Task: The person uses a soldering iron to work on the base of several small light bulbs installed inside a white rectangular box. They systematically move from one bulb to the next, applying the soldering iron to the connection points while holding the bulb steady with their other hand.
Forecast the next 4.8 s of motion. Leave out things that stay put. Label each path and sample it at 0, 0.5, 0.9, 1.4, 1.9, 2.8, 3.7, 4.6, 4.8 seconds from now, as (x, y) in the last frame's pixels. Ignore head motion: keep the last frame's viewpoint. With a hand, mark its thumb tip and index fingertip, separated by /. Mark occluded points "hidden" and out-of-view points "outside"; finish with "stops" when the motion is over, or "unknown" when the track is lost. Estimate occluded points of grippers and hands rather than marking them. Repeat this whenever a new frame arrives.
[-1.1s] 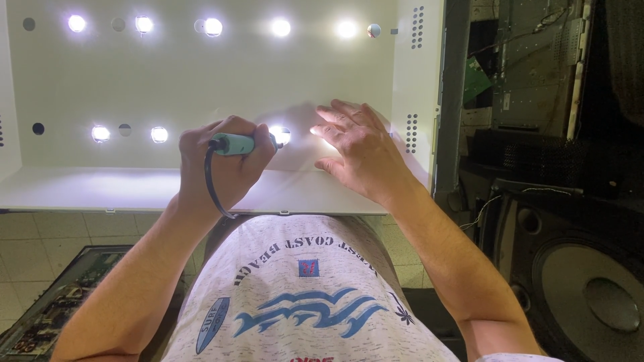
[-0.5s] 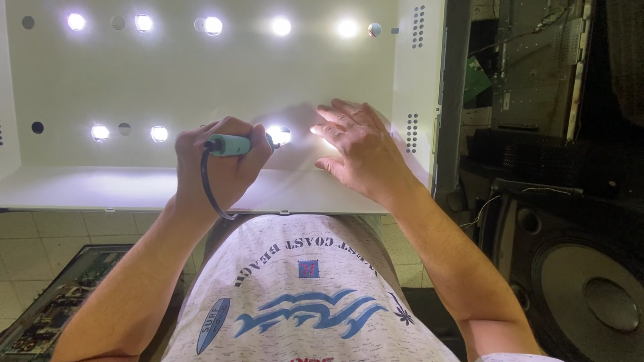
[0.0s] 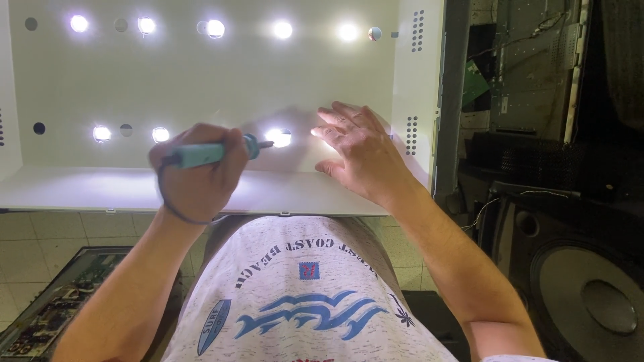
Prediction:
teal soldering iron: (219, 152) (121, 195) (40, 261) outside outside outside outside outside outside
small round LED lens cap: (280, 139) (271, 147) (311, 91) hidden hidden hidden hidden hidden hidden
left hand: (237, 129)/(234, 145) (111, 171)/(131, 180) (9, 250)/(27, 257) outside outside outside/(238, 12) outside/(257, 6) outside/(256, 5) outside/(248, 6)
right hand: (317, 165)/(315, 132) (284, 146)/(283, 148) (335, 90)/(337, 88) outside outside (352, 112)/(354, 117) (338, 111)/(342, 94) stops

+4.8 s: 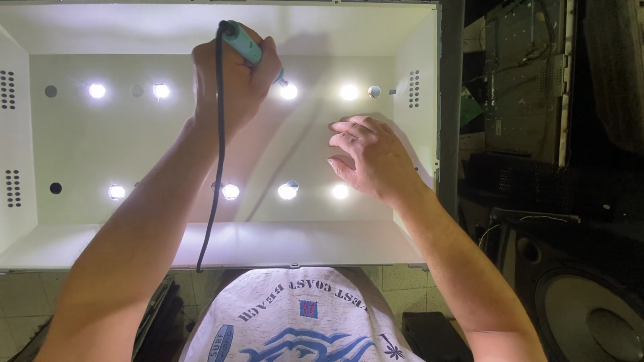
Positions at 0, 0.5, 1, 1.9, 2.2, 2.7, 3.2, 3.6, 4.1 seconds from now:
teal soldering iron: (251, 50) (254, 50) (251, 51) (245, 57) (243, 60) (242, 66) (244, 70) (246, 73) (248, 76)
left hand: (266, 45)/(241, 80) (267, 46)/(244, 77) (264, 46)/(241, 79) (259, 51)/(230, 81) (259, 54)/(234, 86) (258, 56)/(239, 91) (260, 61)/(242, 90) (262, 64)/(239, 91) (264, 66)/(248, 91)

